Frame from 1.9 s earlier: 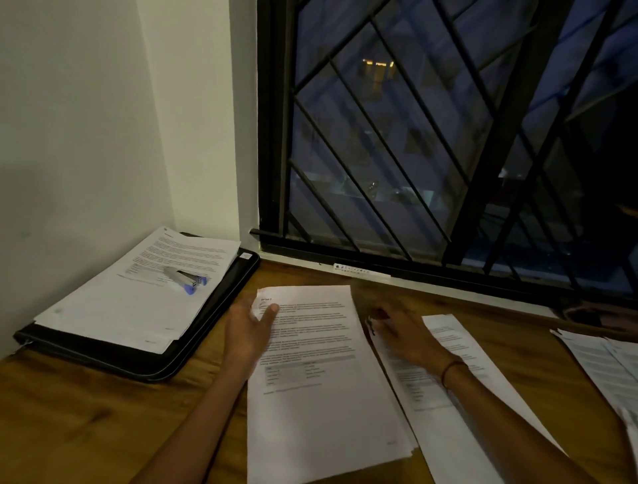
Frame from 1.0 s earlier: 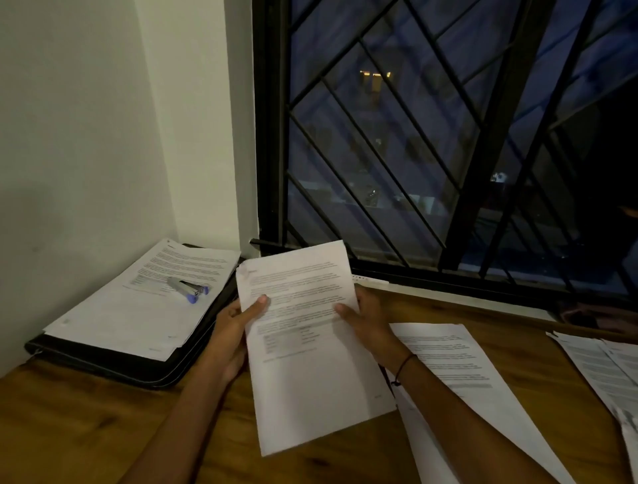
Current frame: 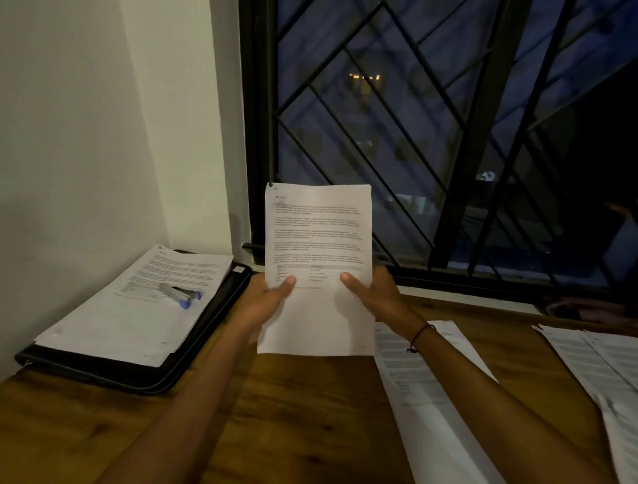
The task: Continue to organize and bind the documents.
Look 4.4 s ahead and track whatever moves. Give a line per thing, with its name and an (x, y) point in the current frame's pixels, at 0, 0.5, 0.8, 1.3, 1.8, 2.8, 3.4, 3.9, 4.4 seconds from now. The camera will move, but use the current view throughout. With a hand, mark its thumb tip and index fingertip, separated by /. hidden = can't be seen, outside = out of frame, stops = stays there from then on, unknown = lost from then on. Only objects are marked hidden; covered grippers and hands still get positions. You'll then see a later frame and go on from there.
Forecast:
stack of printed pages: (318, 269) (348, 314) (411, 333) (482, 351) (480, 362) (476, 358) (467, 340) (460, 325) (444, 319)
printed sheet with torn corner: (439, 399) (456, 412) (456, 435) (457, 346) stops
printed sheet: (583, 364) (583, 364) (583, 364) (583, 364) (583, 364) (592, 372) (595, 369) (583, 373) (512, 397)
left hand: (295, 277)/(293, 267) (328, 314)/(312, 308) (392, 331)/(381, 320) (458, 338)/(447, 327) (453, 341)/(450, 318) (445, 345)/(443, 316) unknown
right hand: (342, 274)/(343, 262) (412, 365)/(407, 341) (466, 350)/(458, 340) (562, 380)/(563, 369) (574, 390)/(573, 358) (572, 386)/(560, 355) (568, 383)/(554, 356) (531, 335)/(528, 300) (524, 363)/(541, 341)

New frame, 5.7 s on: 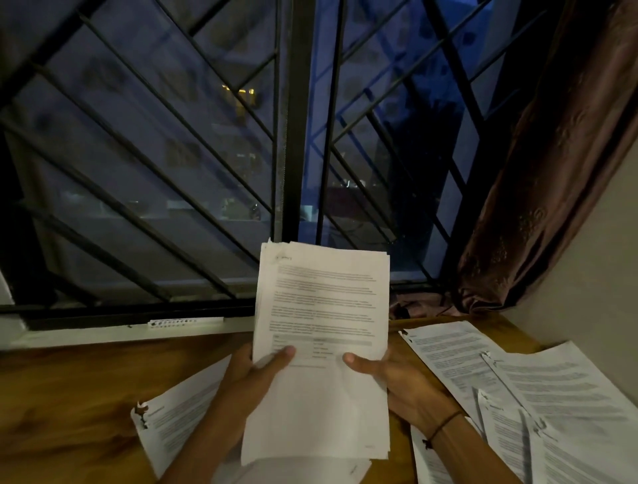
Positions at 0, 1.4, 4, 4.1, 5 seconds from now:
stack of printed pages: (320, 349) (337, 339) hidden (307, 375) (375, 351)
left hand: (293, 348)/(284, 334) (312, 313)/(307, 313) unknown
right hand: (347, 361)/(340, 335) (400, 333)/(395, 330) (427, 398)/(440, 366) (427, 398)/(440, 366) (436, 409)/(441, 367)

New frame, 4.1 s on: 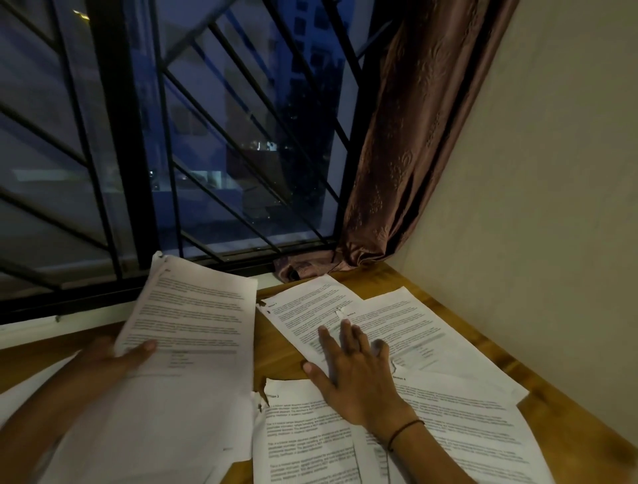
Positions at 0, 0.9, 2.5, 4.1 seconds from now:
stack of printed pages: (174, 367) (253, 324) (226, 316) (168, 286)
printed sheet: (429, 344) (429, 344) (378, 324) hidden
left hand: (155, 342)/(154, 338) (222, 307)/(221, 305) (196, 308)/(196, 308) (146, 295)/(157, 280)
right hand: (307, 362)/(323, 325) (315, 372)/(324, 326) (368, 300)/(381, 283) (343, 292)/(346, 296)

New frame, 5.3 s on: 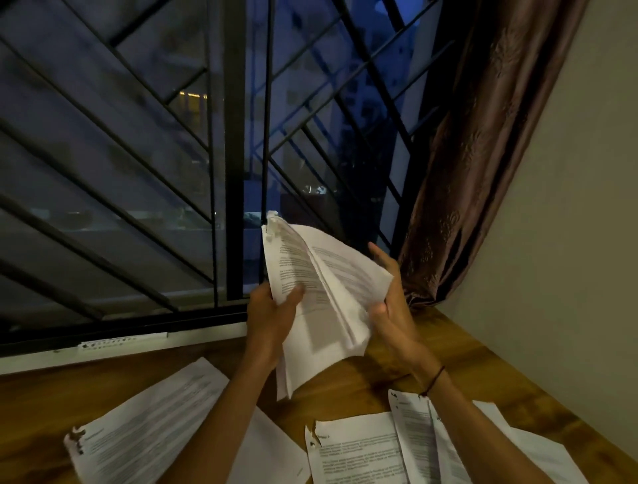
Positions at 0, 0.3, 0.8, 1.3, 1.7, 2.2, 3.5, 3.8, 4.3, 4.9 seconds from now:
stack of printed pages: (317, 304) (312, 319) (321, 297) (313, 306) (313, 309) (320, 298) (282, 304) (224, 331) (102, 386) (22, 415)
left hand: (302, 284)/(297, 277) (299, 300)/(290, 290) (306, 298)/(298, 271) (297, 294)/(291, 275) (291, 309)/(283, 292) (299, 278)/(298, 273) (235, 280)/(204, 229) (191, 289)/(198, 287) outside outside
right hand: (360, 293)/(370, 250) (333, 354)/(358, 298) (353, 284)/(360, 272) (336, 292)/(340, 279) (340, 300)/(346, 288) (338, 292)/(342, 283) (319, 288)/(324, 300) (257, 298)/(260, 295) (174, 368)/(181, 324) (109, 366)/(132, 342)

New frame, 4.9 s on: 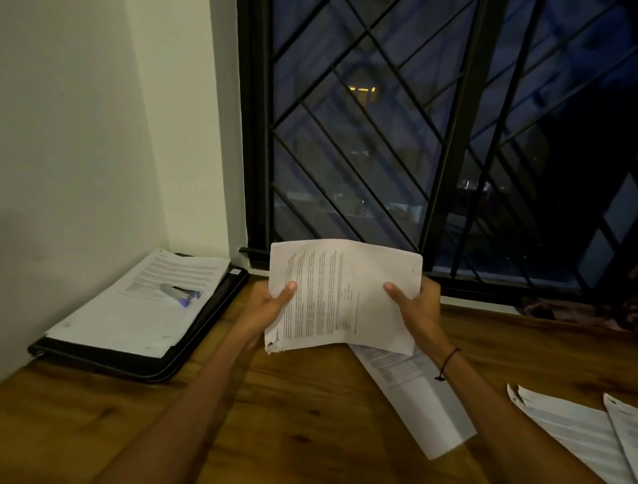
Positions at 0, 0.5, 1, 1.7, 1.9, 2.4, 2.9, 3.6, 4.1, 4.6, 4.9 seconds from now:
stack of printed pages: (344, 296) (310, 333) (283, 361) (266, 375) (270, 367) (273, 368) (274, 376) stops
small blue and silver stapler: (180, 293) (180, 293) (180, 293) (190, 291) (205, 271) (236, 280) (228, 267) (227, 279) (228, 281) hidden hidden
left hand: (296, 285)/(300, 282) (259, 302)/(264, 303) (232, 326)/(240, 332) (223, 326)/(231, 336) (223, 328)/(232, 337) (226, 326)/(236, 332) (231, 328)/(239, 332) stops
right hand: (385, 284)/(395, 274) (351, 313)/(360, 306) (294, 264)/(292, 259) (176, 298)/(184, 288) (193, 271)/(202, 276) (226, 261)/(227, 264) (221, 260)/(225, 266) (225, 258)/(222, 266) (231, 261)/(224, 267) stops

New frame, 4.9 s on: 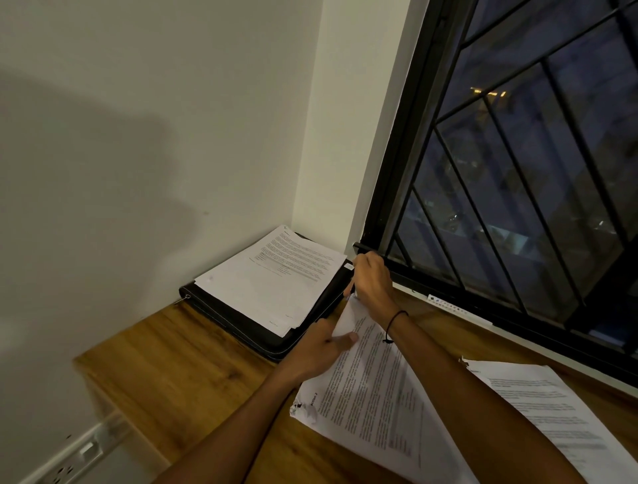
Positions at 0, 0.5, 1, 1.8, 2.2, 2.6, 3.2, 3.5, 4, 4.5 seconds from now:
stack of printed pages: (389, 402) (387, 403) (387, 405) (401, 391) (394, 373) (326, 301) (284, 279) (280, 282) stops
small blue and silver stapler: hidden hidden hidden (404, 300) (419, 310) (384, 305) (336, 286) (322, 285) (299, 283) (304, 286)
left hand: (354, 330)/(358, 335) (355, 330)/(357, 335) (355, 330)/(361, 335) (350, 327)/(354, 336) (349, 311)/(352, 312) (289, 271)/(282, 273) (239, 262)/(246, 232) (277, 270)/(267, 263) (282, 281)/(276, 276) (418, 352)/(407, 348)
right hand: (361, 260)/(354, 266) (362, 261)/(354, 268) (360, 262)/(355, 271) (375, 301)/(379, 294) (386, 313)/(385, 312) (363, 292)/(359, 292) (335, 280)/(351, 266) (315, 271)/(333, 247) (303, 287)/(327, 270) (456, 350)/(463, 359)

